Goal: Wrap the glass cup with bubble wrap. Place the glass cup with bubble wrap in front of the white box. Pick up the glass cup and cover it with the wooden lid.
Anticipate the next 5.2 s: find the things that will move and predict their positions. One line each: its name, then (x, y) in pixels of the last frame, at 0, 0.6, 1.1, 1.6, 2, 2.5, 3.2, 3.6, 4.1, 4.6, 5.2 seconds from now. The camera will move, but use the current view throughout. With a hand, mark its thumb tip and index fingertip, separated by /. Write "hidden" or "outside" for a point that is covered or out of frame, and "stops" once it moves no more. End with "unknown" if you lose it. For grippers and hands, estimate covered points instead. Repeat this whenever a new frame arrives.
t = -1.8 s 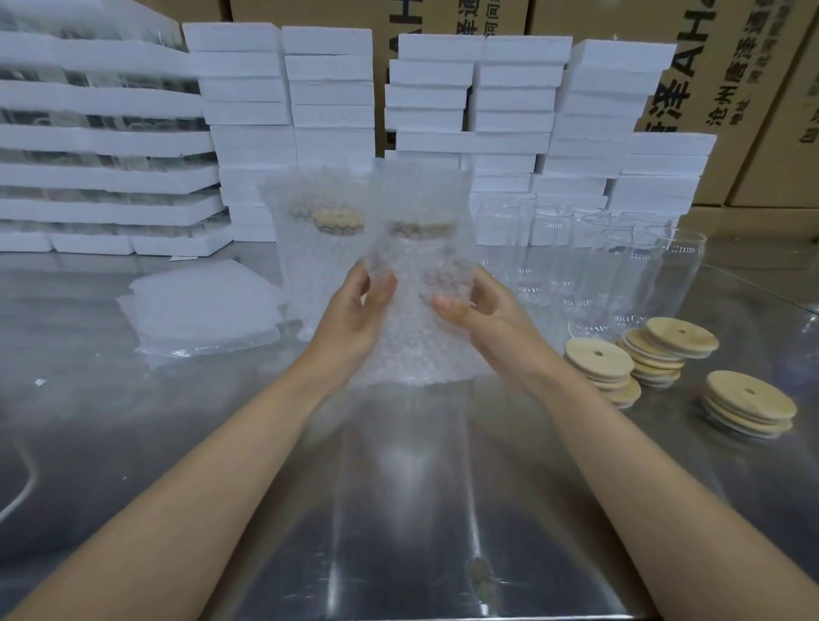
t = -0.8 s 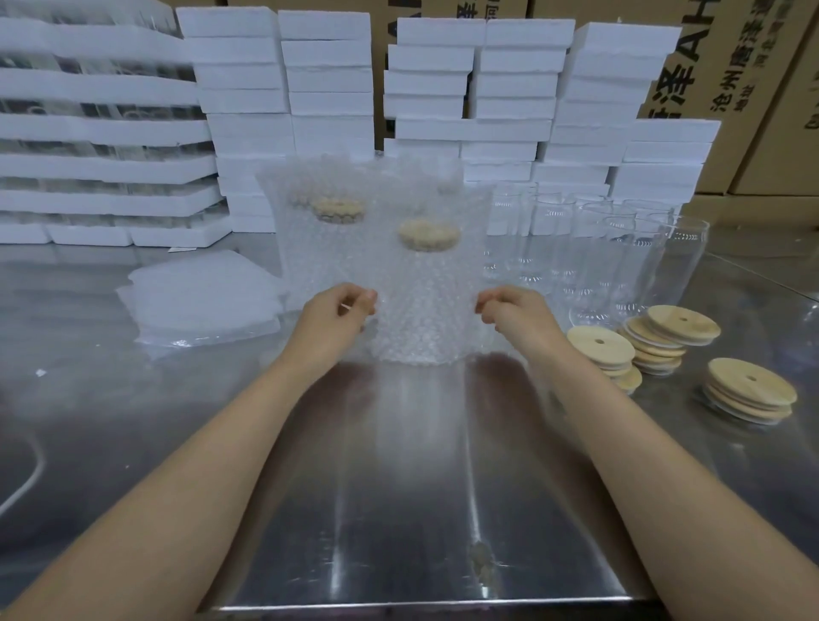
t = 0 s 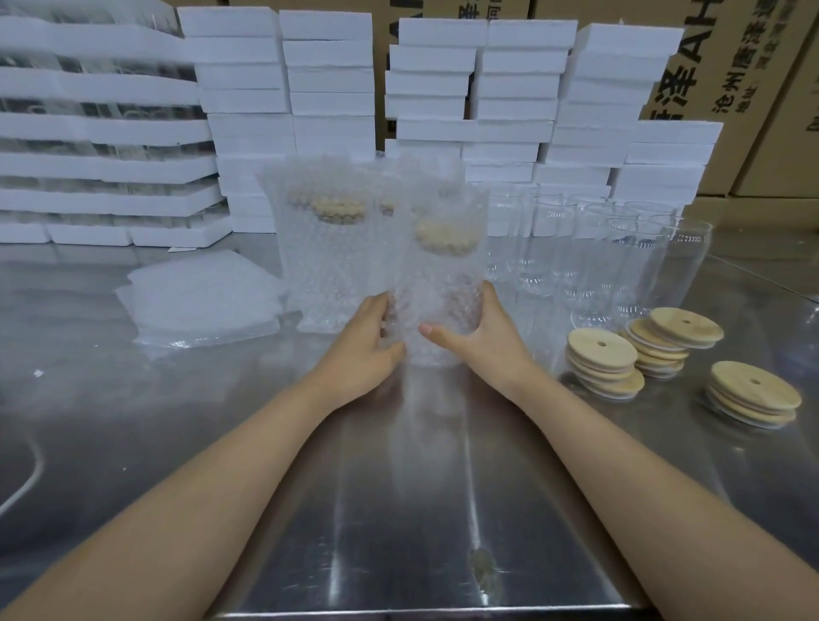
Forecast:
bubble-wrapped glass cup with wooden lid: (442, 284) (494, 244) (444, 236) (457, 232) stops
clear glass cup: (548, 241) (548, 241) (548, 241) (548, 241) (548, 241) (533, 243) (508, 256) (439, 271) (443, 288) (429, 309) (463, 292)
left hand: (405, 335)/(412, 311) (411, 326)/(412, 298) (419, 330)/(430, 312) (420, 338)/(435, 327) (421, 338)/(437, 329) (425, 340)/(440, 335) (446, 323)/(424, 278) (452, 339)/(403, 270) (436, 329)/(423, 261) (432, 319)/(417, 266) (472, 353)/(423, 245)
right hand: (420, 327)/(453, 281) (479, 267)/(532, 251) (434, 264)/(474, 247) (500, 265)/(525, 252) (504, 275)/(543, 259) (501, 272)/(564, 262) (454, 284)/(489, 281) (425, 311)/(440, 295) (403, 334)/(430, 259) (402, 339)/(428, 260) (488, 247)/(430, 281)

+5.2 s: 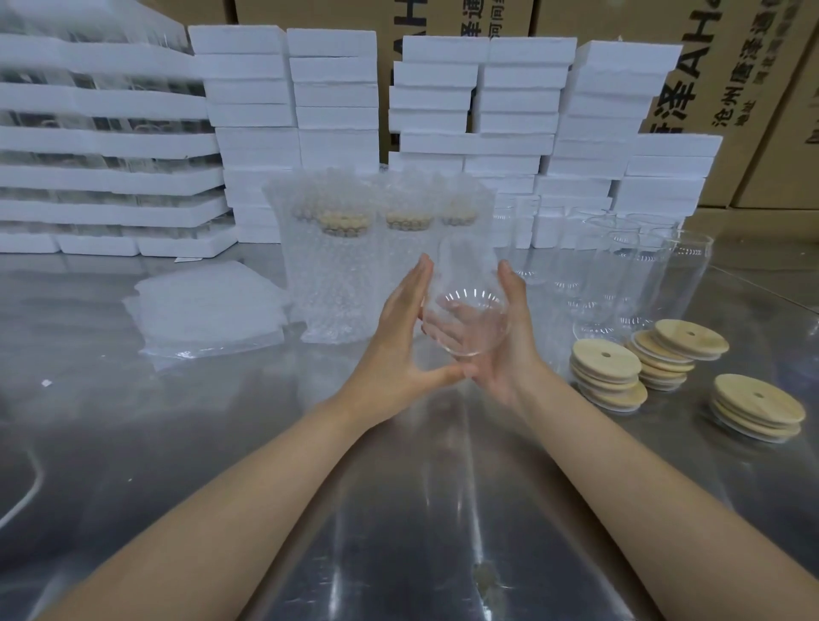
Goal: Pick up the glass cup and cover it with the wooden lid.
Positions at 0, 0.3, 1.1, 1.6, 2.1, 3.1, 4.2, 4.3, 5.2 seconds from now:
clear glass cup: (466, 305) (459, 302) (431, 278) (449, 287) (444, 296) (435, 301) (462, 324) stops
round wooden lid: (607, 357) (607, 357) (607, 357) (607, 357) (607, 357) (501, 316) (462, 254) stops
left hand: (475, 365)/(427, 258) (472, 346)/(424, 254) (454, 329)/(383, 266) (403, 295)/(449, 319) (449, 322)/(416, 284) (441, 329)/(389, 280) (475, 361)/(443, 296) (475, 360)/(443, 296) (230, 305)/(240, 310)
right hand: (491, 260)/(433, 294) (478, 272)/(420, 288) (467, 274)/(471, 239) (492, 266)/(449, 270) (474, 263)/(465, 263) (492, 279)/(489, 297) (460, 279)/(453, 248) (461, 277)/(452, 251) (450, 298)/(492, 239)

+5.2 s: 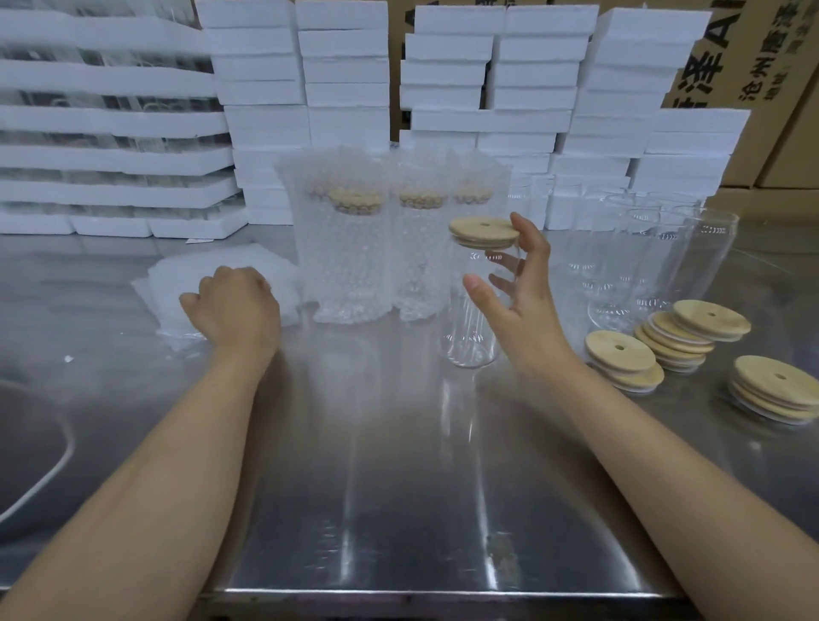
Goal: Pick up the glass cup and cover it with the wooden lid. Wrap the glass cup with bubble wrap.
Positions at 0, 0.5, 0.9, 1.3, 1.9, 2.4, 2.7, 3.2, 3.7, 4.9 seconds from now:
clear glass cup: (477, 297) (482, 296) (521, 273) (495, 278) (494, 261) (466, 285) (443, 292) (412, 278) (437, 291) (430, 279)
round wooden lid: (484, 230) (490, 231) (558, 214) (558, 222) (571, 245) (534, 259) (504, 272) (434, 225) (448, 225) (434, 212)
bubble wrap bag: (220, 279) (328, 327) (364, 340) (364, 340) (383, 300) (416, 295) (417, 294) (421, 266) (442, 272) (436, 260)
left hand: (243, 284)/(254, 289) (421, 294)/(407, 319) (435, 340)/(434, 340) (421, 313)/(429, 320) (447, 323)/(442, 233) (474, 336)/(448, 232) (428, 334)/(425, 240) (452, 287)/(383, 201) (406, 267)/(419, 265) (440, 316)/(405, 258)
right hand: (465, 275)/(509, 215) (466, 274)/(513, 220) (519, 243)/(583, 215) (526, 235)/(570, 235) (535, 232)/(568, 261) (498, 249)/(526, 251) (469, 268)/(487, 279) (561, 212)/(534, 207) (449, 292)/(450, 252) (480, 326)/(485, 337)

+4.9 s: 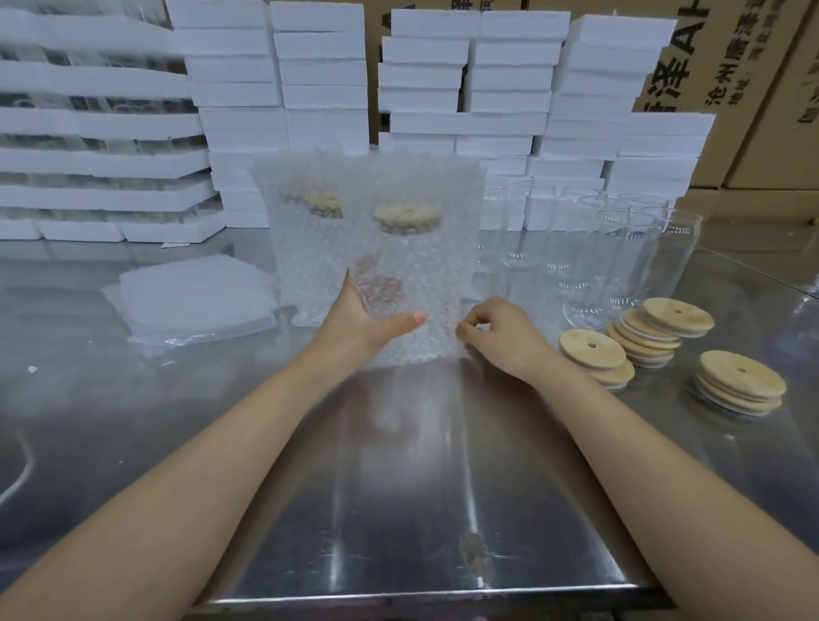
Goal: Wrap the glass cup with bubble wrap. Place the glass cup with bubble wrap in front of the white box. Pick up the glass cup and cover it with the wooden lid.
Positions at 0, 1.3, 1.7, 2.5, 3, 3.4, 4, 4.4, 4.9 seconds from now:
bubble-wrapped glass cup with wooden lid: (315, 246) (315, 246) (315, 246) (315, 246) (315, 246) (327, 237) (312, 219) (307, 240) (307, 240)
clear glass cup: (407, 282) (405, 262) (404, 270) (401, 272) (412, 260) (412, 256) (370, 247) (379, 254) (379, 254)
round wooden lid: (407, 215) (409, 212) (405, 215) (400, 214) (414, 211) (417, 207) (371, 200) (383, 206) (383, 206)
bubble wrap bag: (409, 262) (407, 243) (407, 251) (403, 253) (413, 244) (415, 242) (371, 232) (379, 241) (379, 241)
clear glass cup: hidden hidden (506, 259) (558, 271) stops
left hand: (417, 318)/(382, 261) (430, 309)/(399, 270) (425, 301)/(389, 263) (425, 296)/(389, 265) (428, 295)/(409, 263) (431, 291)/(339, 229) (387, 284)/(325, 221) (389, 286)/(316, 230) (432, 329)/(431, 327)
right hand: (458, 327)/(463, 338) (485, 200)/(485, 193) (518, 219)/(506, 218) (468, 249)/(472, 194) (413, 282)/(452, 229) (389, 263)/(481, 223) (352, 260)/(418, 222) (384, 254)/(426, 233) (485, 282)/(496, 240)

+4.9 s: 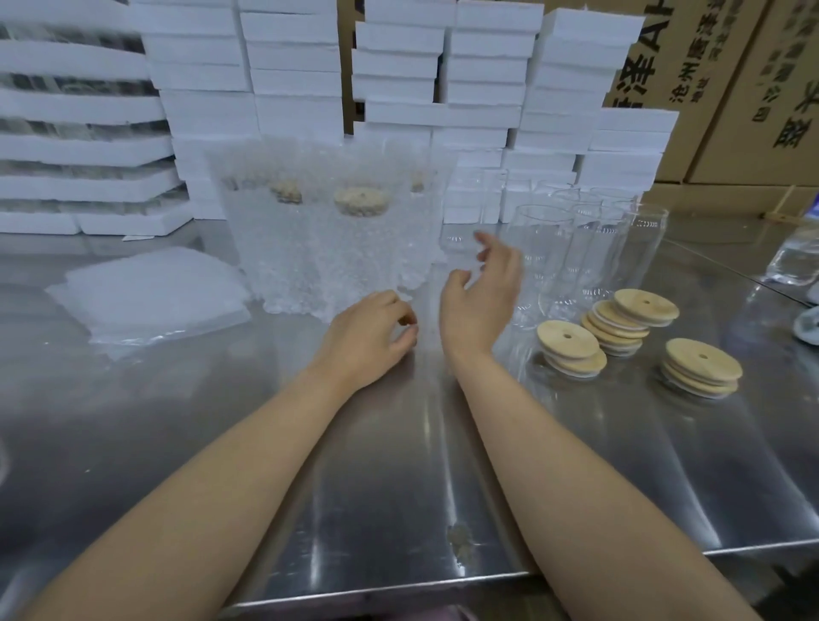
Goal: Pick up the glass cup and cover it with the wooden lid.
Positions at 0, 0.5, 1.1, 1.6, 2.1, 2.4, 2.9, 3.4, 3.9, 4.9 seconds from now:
clear glass cup: (535, 265) (526, 260) (417, 291) (438, 284) (418, 271) (435, 277) (438, 274) (448, 299) (428, 274) (423, 290)
left hand: (413, 323)/(412, 321) (391, 306)/(393, 316) (411, 277)/(415, 274) (404, 275)/(408, 272) (418, 289)/(401, 271) (401, 277)/(444, 299) (436, 305)/(414, 279) (442, 306)/(434, 249) (462, 288)/(400, 223) (442, 325)/(401, 247)
right hand: (465, 275)/(475, 233) (500, 250)/(594, 213) (462, 243)/(419, 257) (471, 232)/(445, 244) (483, 231)/(446, 242) (487, 231)/(419, 242) (477, 226)/(450, 230) (461, 279)/(415, 282) (407, 278)/(380, 275) (516, 322)/(514, 317)

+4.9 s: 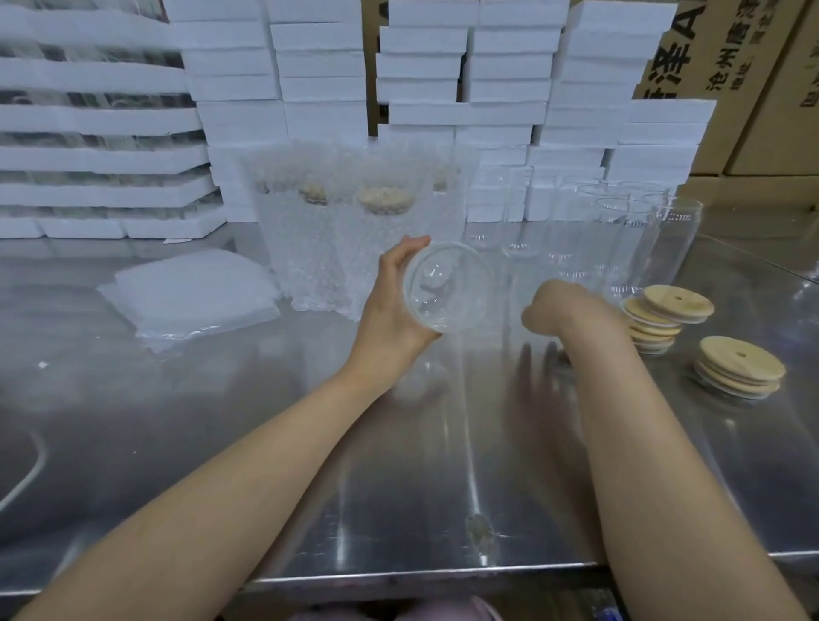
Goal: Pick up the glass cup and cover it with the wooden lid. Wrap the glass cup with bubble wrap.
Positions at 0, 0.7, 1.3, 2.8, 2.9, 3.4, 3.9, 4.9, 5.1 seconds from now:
clear glass cup: (445, 286) (454, 287) (453, 298) (438, 288) (438, 288) (483, 276) (498, 266) (491, 269) (489, 269)
round wooden lid: hidden (556, 236) (452, 226) (438, 221) (440, 221) (498, 213) (522, 204) (512, 206) (511, 207)
bubble wrap bag: (193, 291) (193, 291) (193, 291) (210, 315) (218, 311) (314, 334) (339, 338) (306, 377) (330, 382)
left hand: (464, 320)/(423, 243) (475, 327)/(430, 259) (476, 333)/(439, 268) (234, 228)/(229, 251) (230, 196)/(232, 224) (421, 335)/(387, 343) (446, 343)/(407, 335) (431, 337)/(370, 369) (397, 326)/(372, 345)
right hand: (540, 319)/(537, 314) (534, 210)/(544, 216) (428, 240)/(433, 223) (419, 276)/(475, 203) (418, 276)/(476, 204) (461, 254)/(531, 195) (479, 245)/(559, 196) (470, 251)/(548, 194) (468, 250)/(548, 194)

